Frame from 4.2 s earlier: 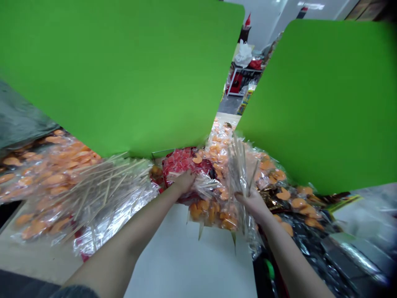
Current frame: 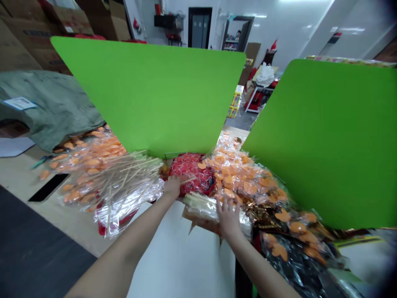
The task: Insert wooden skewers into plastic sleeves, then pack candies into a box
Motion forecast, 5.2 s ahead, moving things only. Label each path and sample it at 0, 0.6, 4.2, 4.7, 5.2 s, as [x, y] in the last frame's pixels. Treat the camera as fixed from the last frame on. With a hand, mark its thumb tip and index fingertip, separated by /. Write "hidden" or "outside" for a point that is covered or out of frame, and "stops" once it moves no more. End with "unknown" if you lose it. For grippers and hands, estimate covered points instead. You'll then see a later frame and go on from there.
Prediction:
red tray heaped with sleeved skewers: [127, 192] [127, 192] [111, 185] [125, 185] [120, 183]
right hand: [223, 212]/[217, 198] [226, 232]/[225, 219] unknown

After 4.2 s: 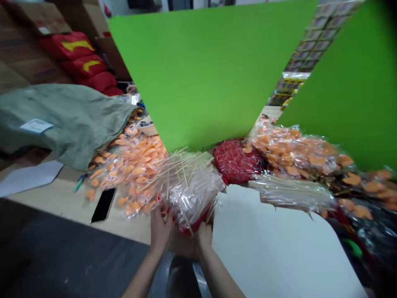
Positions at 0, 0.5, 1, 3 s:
left hand: [171, 208]/[166, 203] [171, 162]/[166, 157] [178, 169]/[175, 163] [194, 186]/[181, 166]

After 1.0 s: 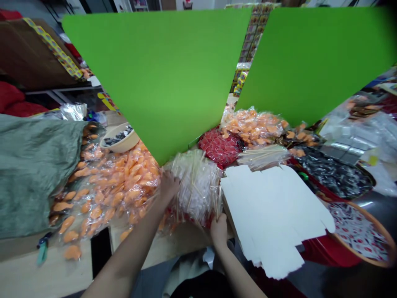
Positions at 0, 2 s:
left hand: [178, 175]/[171, 171] [199, 184]/[179, 171]

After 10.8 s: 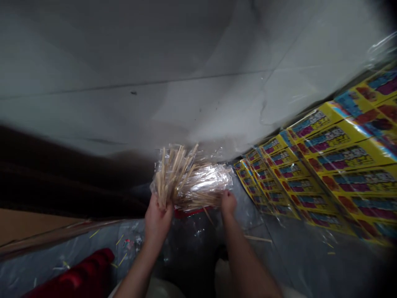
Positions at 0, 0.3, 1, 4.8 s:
fanned handful of sleeved skewers: [169, 174] [171, 175] [166, 185] hidden
left hand: [169, 200]/[166, 192] [172, 200]/[168, 193] [175, 207]/[168, 199] unknown

